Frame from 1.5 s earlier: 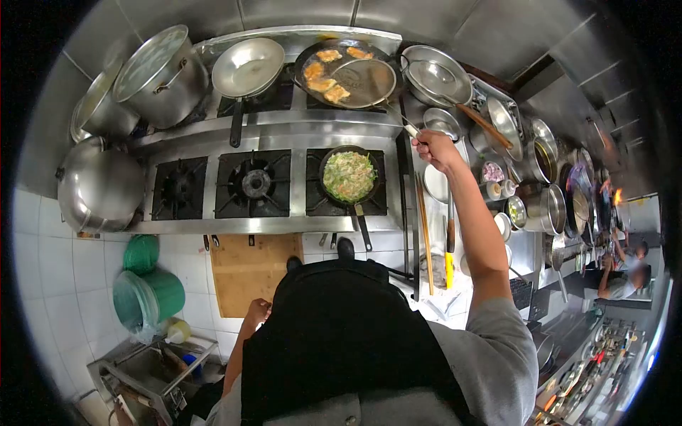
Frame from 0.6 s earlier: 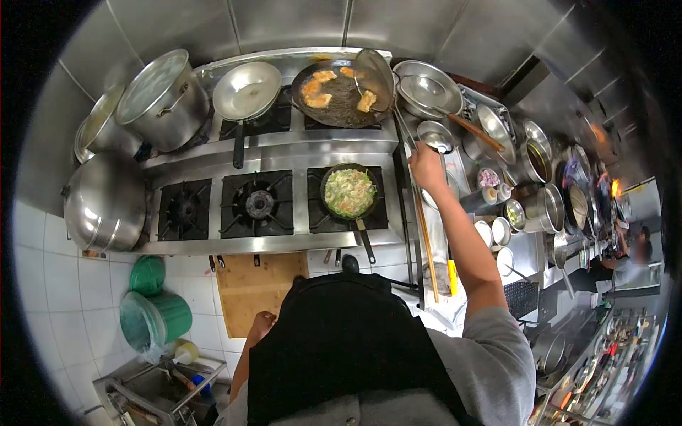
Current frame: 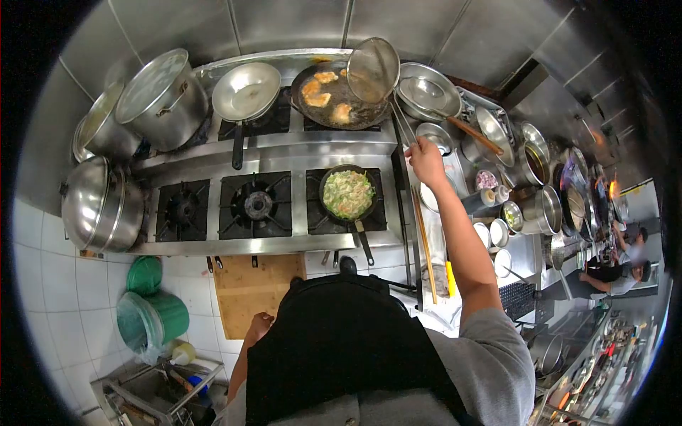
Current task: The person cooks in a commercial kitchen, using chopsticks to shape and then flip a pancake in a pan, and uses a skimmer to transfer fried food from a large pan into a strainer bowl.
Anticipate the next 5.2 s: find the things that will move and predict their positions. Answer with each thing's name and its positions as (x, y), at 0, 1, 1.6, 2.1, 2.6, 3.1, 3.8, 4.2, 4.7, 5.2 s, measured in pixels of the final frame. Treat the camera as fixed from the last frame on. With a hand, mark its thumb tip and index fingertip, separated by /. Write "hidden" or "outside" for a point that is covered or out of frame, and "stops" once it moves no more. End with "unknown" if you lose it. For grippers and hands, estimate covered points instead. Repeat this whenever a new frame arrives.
wire mesh skimmer: (378, 79) (352, 76) (358, 69) (400, 67) (384, 68) (367, 73) (359, 63) (358, 78) (345, 70) (331, 71)
left hand: (271, 317)/(271, 320) (276, 321)/(276, 321) (272, 319)/(271, 323) (274, 318)/(272, 320) (277, 321)/(274, 321) (281, 326)/(278, 327) (280, 327)/(280, 329) (275, 321)/(277, 325) (280, 328)/(279, 330) (280, 329)/(278, 330)
right hand: (414, 142)/(412, 145) (393, 127)/(389, 133) (411, 134)/(406, 134) (439, 128)/(435, 126) (423, 115)/(422, 117) (395, 107)/(394, 110) (391, 108)/(392, 109) (382, 117)/(381, 121) (372, 110)/(366, 112) (366, 113)/(361, 117)

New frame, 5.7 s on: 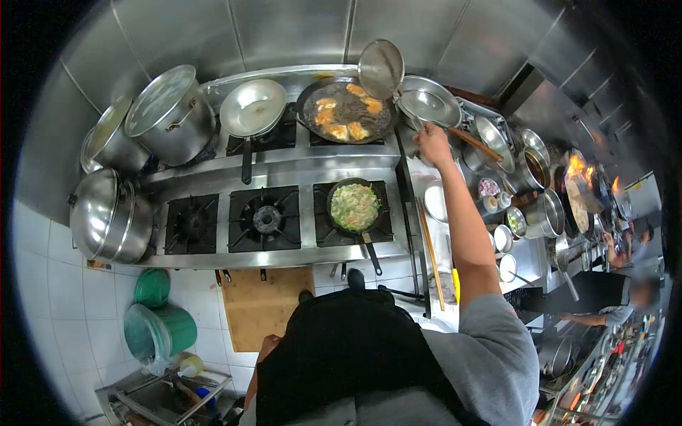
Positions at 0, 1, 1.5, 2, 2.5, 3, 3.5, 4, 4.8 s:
wire mesh skimmer: (387, 78) (442, 106) (428, 112) stops
small black frying pan: (354, 208) (354, 208) (354, 208) (351, 216) (361, 211) (356, 214) (366, 210) (353, 211) (443, 30)
vegetable egg pancake: (354, 207) (354, 207) (354, 207) (351, 215) (366, 211) (357, 211) (361, 212) (352, 210) outside
left hand: (283, 335)/(281, 337) (290, 330)/(289, 331) (295, 335)/(296, 338) (272, 340)/(273, 341) (265, 355)/(262, 356) (277, 343)/(278, 345) (279, 344)/(278, 346) (275, 334)/(272, 337) (275, 326)/(274, 327)
right hand: (419, 129)/(419, 128) (456, 140)/(450, 138) (417, 221)/(413, 222) (366, 259)/(366, 262) (368, 252)/(368, 260) (374, 253)/(375, 260) (376, 254)/(376, 259) (378, 251)/(379, 250) (492, 98)/(495, 106)

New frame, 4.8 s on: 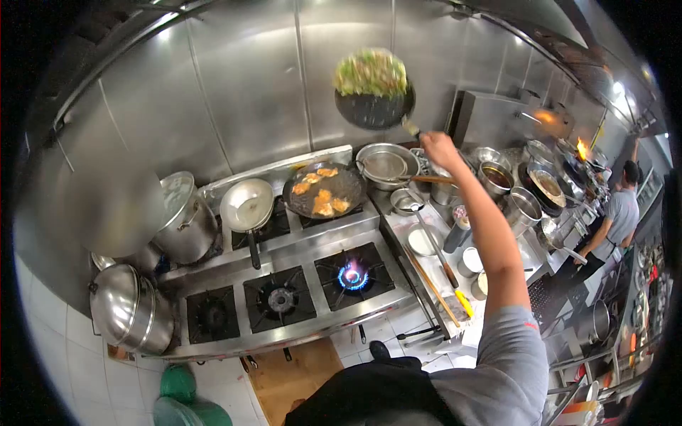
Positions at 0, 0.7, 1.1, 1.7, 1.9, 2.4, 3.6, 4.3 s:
small black frying pan: (375, 101) (357, 279) (353, 273) stops
vegetable egg pancake: (371, 75) (358, 280) (354, 272) stops
long wooden chopstick: (430, 284) (430, 284) (430, 284) (423, 280) (361, 268) (322, 283) (302, 289) (303, 293)
long wooden chopstick: (433, 284) (433, 284) (433, 284) (425, 278) (370, 268) (409, 270) (400, 261) (407, 257)
left hand: (309, 391)/(309, 393) (300, 408)/(301, 411) (310, 387)/(309, 391) (395, 309)/(399, 313) (391, 287)/(397, 289) (321, 286)/(318, 286) (305, 286)/(303, 287) (305, 292)/(303, 294)
right hand: (422, 139)/(427, 144) (378, 308)/(380, 314) (390, 300)/(391, 299) (441, 302)/(439, 295) (397, 297)/(393, 291) (411, 272)/(406, 267) (395, 262)/(385, 259) (402, 257)/(396, 257)

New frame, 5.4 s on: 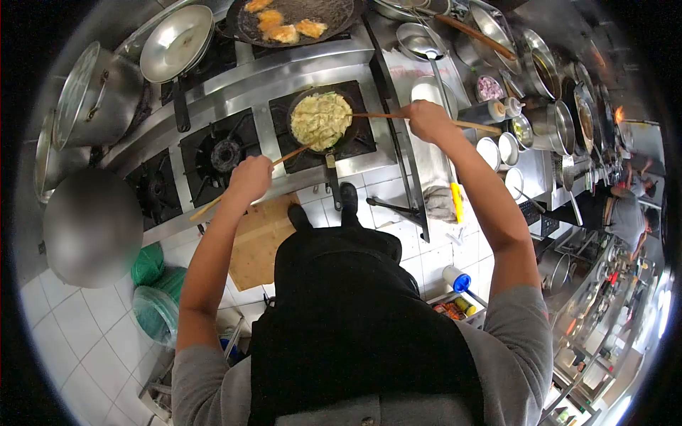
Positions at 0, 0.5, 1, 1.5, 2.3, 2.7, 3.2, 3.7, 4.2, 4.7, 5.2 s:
long wooden chopstick: (261, 169) (273, 153) (268, 143) (243, 150) (246, 153) (241, 164) (251, 173) (252, 176) (252, 178) (282, 169) (265, 169)
long wooden chopstick: (426, 119) (423, 128) (405, 128) (405, 131) (397, 141) (399, 145) (398, 155) (420, 148) (407, 149) (432, 128) (414, 142)
left hand: (270, 165)/(269, 167) (280, 152)/(278, 152) (274, 142)/(272, 144) (251, 145)/(249, 146) (253, 150)/(250, 152) (251, 159)/(248, 161) (259, 168)/(257, 171) (262, 173)/(260, 176) (261, 171)/(257, 176) (289, 166)/(287, 167) (274, 164)/(272, 167)
right hand: (413, 116)/(407, 114) (412, 128)/(403, 124) (399, 130)/(392, 123) (398, 133)/(384, 122) (391, 142)/(379, 133) (395, 146)/(382, 137) (397, 153)/(386, 145) (415, 150)/(402, 142) (404, 148)/(391, 142) (428, 126)/(414, 121) (411, 138)/(399, 134)

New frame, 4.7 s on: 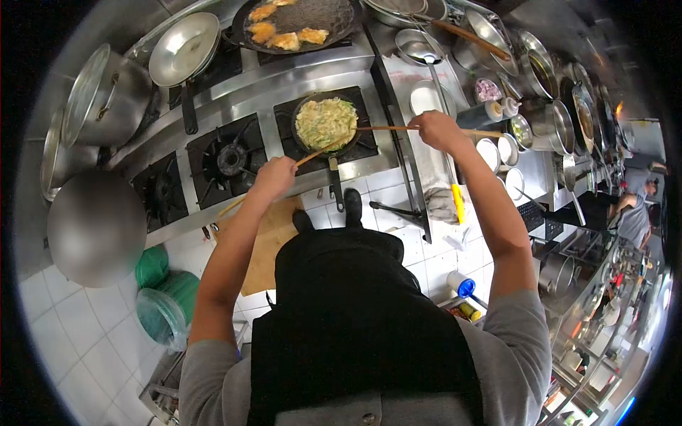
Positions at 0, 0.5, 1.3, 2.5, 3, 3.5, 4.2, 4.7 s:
long wooden chopstick: (286, 170) (270, 171) (274, 155) (252, 164) (253, 165) (250, 174) (252, 175) (268, 176)
long wooden chopstick: (430, 129) (413, 143) (404, 153) (376, 140) (385, 140) (384, 149) (383, 151) (393, 163)
left hand: (292, 167)/(291, 169) (278, 166)/(276, 169) (283, 150)/(280, 153) (261, 156)/(258, 158) (261, 160)/(259, 161) (262, 164)/(257, 167) (263, 165)/(258, 169) (276, 168)/(272, 169)
right hand: (426, 127)/(413, 123) (411, 139)/(399, 136) (400, 150)/(391, 140) (373, 139)/(362, 130) (378, 139)/(369, 130) (378, 145)/(367, 136) (379, 150)/(369, 141) (391, 161)/(381, 152)

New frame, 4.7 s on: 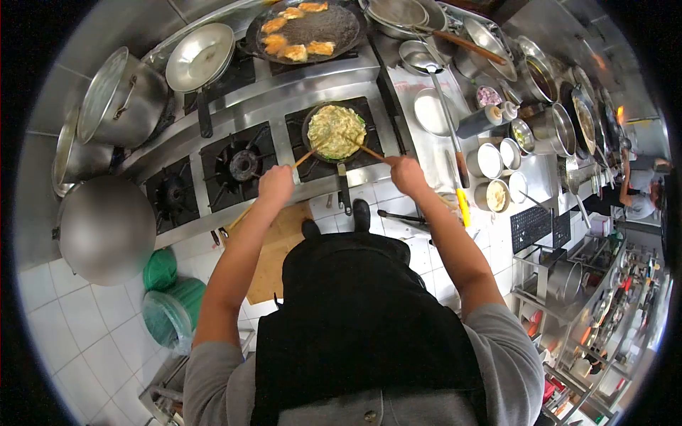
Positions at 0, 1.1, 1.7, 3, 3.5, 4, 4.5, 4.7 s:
long wooden chopstick: (279, 178) (290, 185) (287, 186) (426, 170) (445, 184) stops
long wooden chopstick: (399, 167) (426, 168) (422, 165) (450, 184) stops
long steel ladle: (445, 109) (445, 109) (445, 109) (445, 109) (443, 105) (432, 109) (357, 46) (347, 41)
left hand: (287, 170)/(283, 173) (302, 179)/(298, 180) (295, 180)/(292, 182) (433, 186)/(432, 190) (367, 219)/(366, 222) (310, 250)/(314, 251) (294, 281)/(293, 283) (296, 297)/(296, 298)
right hand: (396, 165)/(387, 157) (421, 166)/(412, 159) (416, 161)/(411, 157) (439, 219)/(439, 206) (461, 159)/(469, 142) (453, 159)/(457, 143) (363, 66)/(364, 74) (348, 62)/(350, 71)

